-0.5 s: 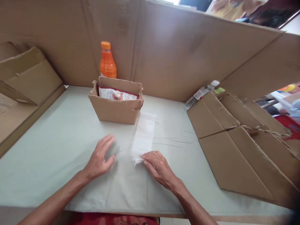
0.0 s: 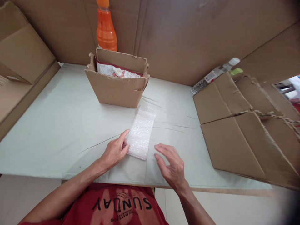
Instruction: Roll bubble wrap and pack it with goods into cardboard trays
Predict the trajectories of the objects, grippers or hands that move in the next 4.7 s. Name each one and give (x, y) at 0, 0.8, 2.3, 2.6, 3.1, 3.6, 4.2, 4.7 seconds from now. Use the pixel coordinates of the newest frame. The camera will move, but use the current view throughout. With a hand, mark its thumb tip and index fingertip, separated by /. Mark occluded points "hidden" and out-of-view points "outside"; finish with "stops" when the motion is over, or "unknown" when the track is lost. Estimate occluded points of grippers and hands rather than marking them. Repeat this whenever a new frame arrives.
clear bubble wrap sheet: (141, 133) (139, 136) (134, 140) (129, 148) (139, 147) (149, 142) (127, 107) (114, 116)
cardboard tray with snack packets: (119, 80) (119, 80) (119, 80) (119, 80) (119, 80) (122, 80) (116, 118) (112, 112)
left hand: (127, 144)/(129, 131) (126, 149)/(131, 137) (123, 147)/(120, 133) (126, 151)/(120, 131) (121, 136)/(120, 118) (110, 85)/(119, 84) (87, 137)/(97, 132) (86, 135)/(86, 126)
right hand: (156, 153)/(152, 147) (146, 159)/(142, 153) (141, 150)/(137, 144) (137, 157)/(134, 150) (142, 150)/(141, 149) (152, 145)/(152, 144) (136, 108)/(136, 108) (120, 115)/(120, 113)

